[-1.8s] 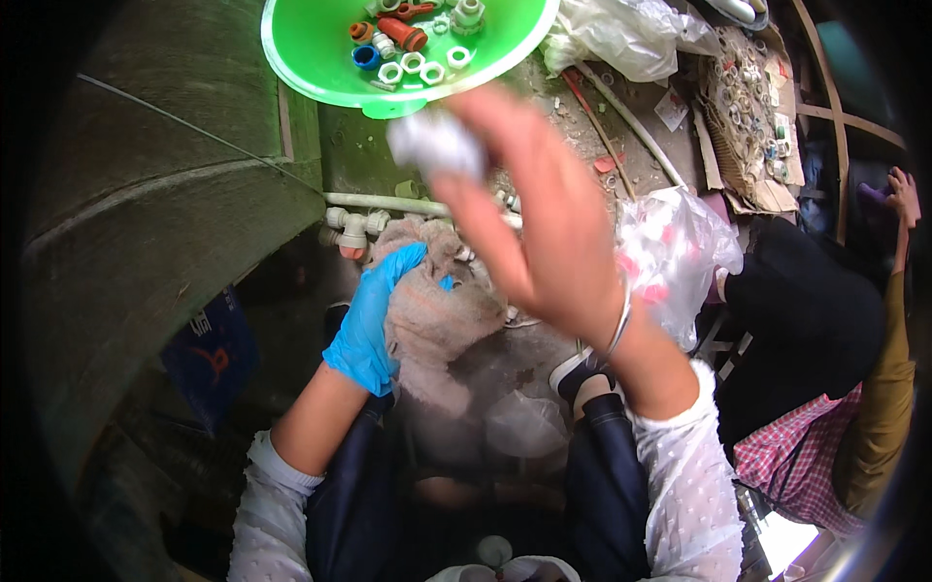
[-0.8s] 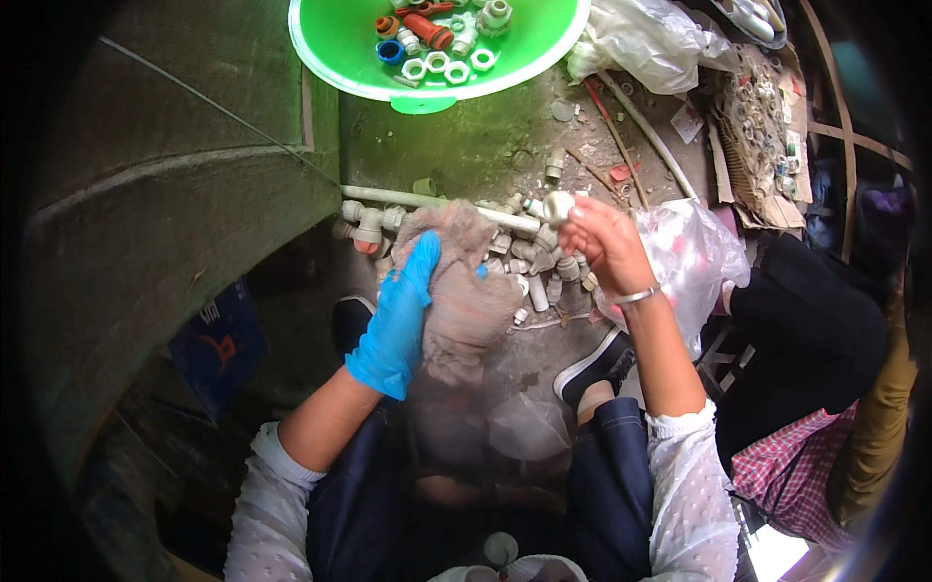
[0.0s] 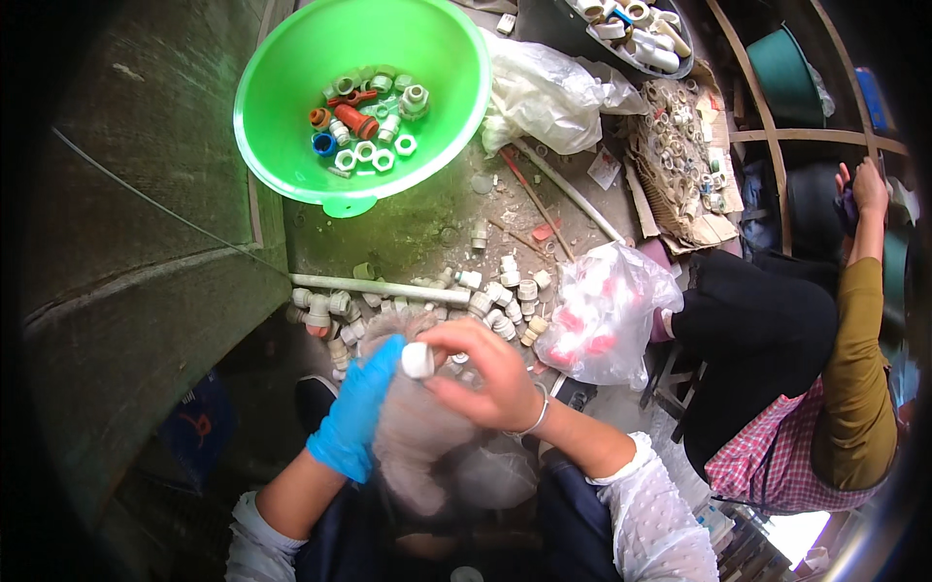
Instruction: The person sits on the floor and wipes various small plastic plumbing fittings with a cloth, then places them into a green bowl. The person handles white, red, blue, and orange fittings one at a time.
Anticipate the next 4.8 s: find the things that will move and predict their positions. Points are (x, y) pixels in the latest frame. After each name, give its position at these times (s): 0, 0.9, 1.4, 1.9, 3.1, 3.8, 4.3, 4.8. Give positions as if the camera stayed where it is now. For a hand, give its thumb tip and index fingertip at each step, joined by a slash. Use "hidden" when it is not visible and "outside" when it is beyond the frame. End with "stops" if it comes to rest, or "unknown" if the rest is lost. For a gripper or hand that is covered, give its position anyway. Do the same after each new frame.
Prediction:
beige wiping cloth: (419, 407) (418, 390) (396, 379) (404, 377) (423, 358) (443, 369) (458, 393) (431, 379)
small white plastic fitting: (418, 359) (415, 301) hidden hidden hidden hidden hidden hidden
white hexagonal threaded adapter: hidden hidden hidden (548, 265) (501, 369) (496, 375) (475, 396) (474, 377)
left hand: (406, 348)/(426, 337) (397, 338)/(405, 321) (364, 329)/(387, 320) (367, 325)/(393, 317) (394, 332)/(412, 315) (430, 331)/(450, 328) (460, 375)/(469, 376) (420, 355)/(436, 334)
right hand: (436, 375)/(427, 335) (422, 338)/(424, 279) (558, 270)/(561, 257) (543, 283)/(552, 261) (507, 393)/(504, 356) (497, 399)/(496, 360) (479, 417)/(481, 381) (487, 395)/(483, 350)

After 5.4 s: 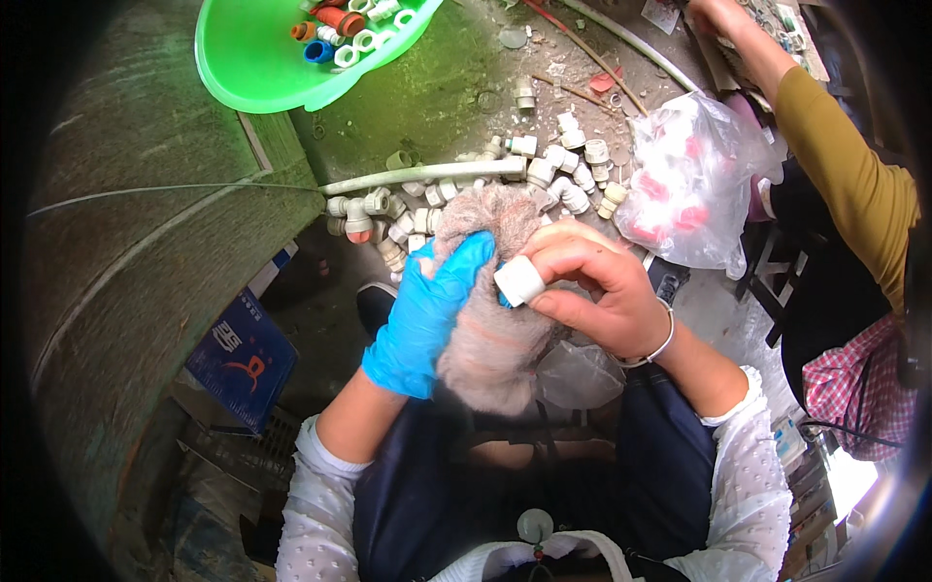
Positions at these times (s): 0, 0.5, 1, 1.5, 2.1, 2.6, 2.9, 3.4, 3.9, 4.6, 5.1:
beige wiping cloth: (492, 298) (508, 284) (503, 274) (499, 268) (493, 315) (494, 343) (469, 272) (495, 263) (474, 292) (482, 297) (404, 443)
white hexagonal threaded adapter: (518, 281) (536, 288) (528, 289) (525, 283) (511, 287) (527, 315) (542, 239) (519, 273) hidden hidden hidden
white plastic elbow fitting: (571, 131) (571, 131) (571, 131) (571, 131) (571, 131) (571, 131) (571, 131) (571, 131) (571, 131) (566, 128) (638, 446)
left hand: (479, 243)/(497, 229) (509, 261)/(523, 234) (506, 277)/(520, 254) (503, 280)/(512, 250) (489, 250)/(500, 233) (498, 255)/(533, 255) (444, 225)/(484, 215) (493, 262)/(502, 227) (429, 234)/(473, 224) (457, 250)/(501, 245) (335, 435)/(364, 278)
right hand: (539, 306)/(534, 278) (537, 310)/(526, 291) (535, 316)/(529, 292) (526, 303)/(525, 283) (532, 318)/(520, 292) (534, 334)/(519, 314) (558, 261)/(536, 250) (523, 293)/(523, 280) (576, 33)/(574, 24) (574, 152)/(577, 109) (585, 498)/(692, 379)

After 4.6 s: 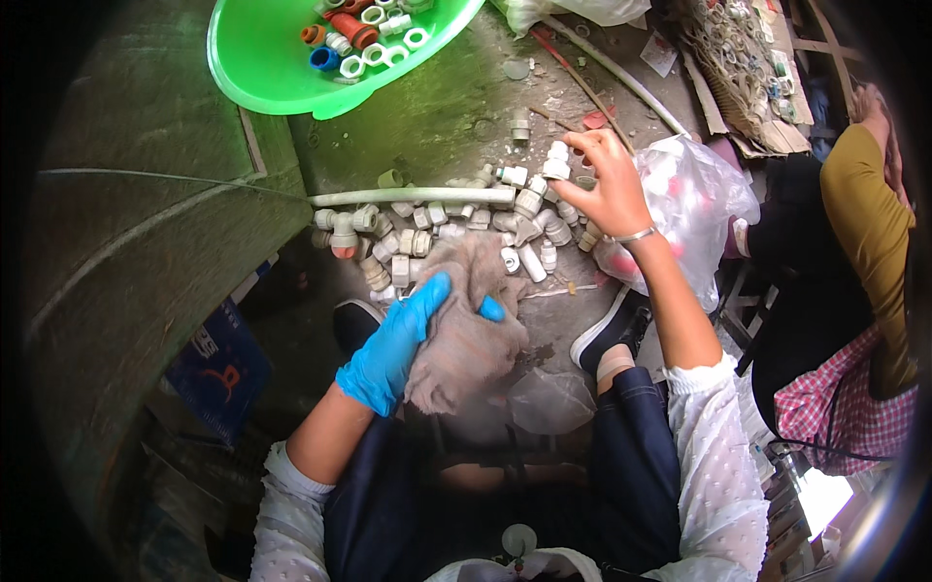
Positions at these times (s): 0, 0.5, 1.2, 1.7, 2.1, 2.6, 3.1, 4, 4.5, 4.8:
beige wiping cloth: (466, 323) (410, 467) outside hidden hidden hidden hidden hidden hidden hidden
white plastic elbow fitting: (556, 162) (633, 428) hidden hidden hidden hidden hidden hidden hidden hidden
left hand: (445, 275)/(486, 273) (358, 464)/(391, 306) unknown
right hand: (561, 185)/(569, 143) (587, 513)/(685, 404) unknown

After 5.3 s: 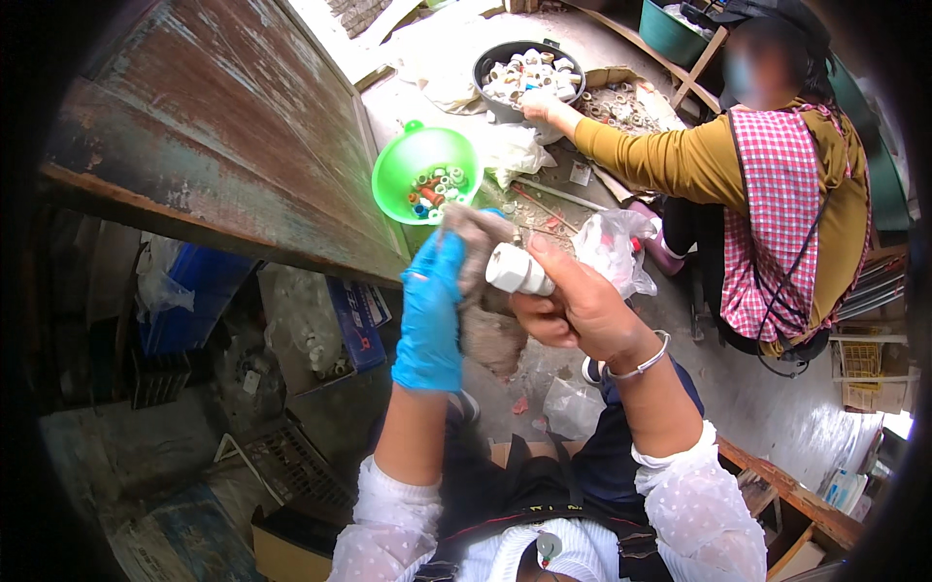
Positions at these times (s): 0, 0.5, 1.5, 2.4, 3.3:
beige wiping cloth: (485, 288) (487, 253) (481, 302) (472, 288) (488, 244)
white plastic elbow fitting: (517, 271) (515, 270) (512, 269) (519, 264) (519, 227)
left hand: (460, 233)/(473, 219) (507, 254)/(495, 222) (484, 262)/(478, 234) (463, 270)/(444, 233) (506, 233)/(493, 207)
right hand: (539, 237)/(539, 299) (517, 256)/(513, 281) (524, 277)/(505, 259) (529, 283)/(527, 230) (522, 250)/(515, 205)

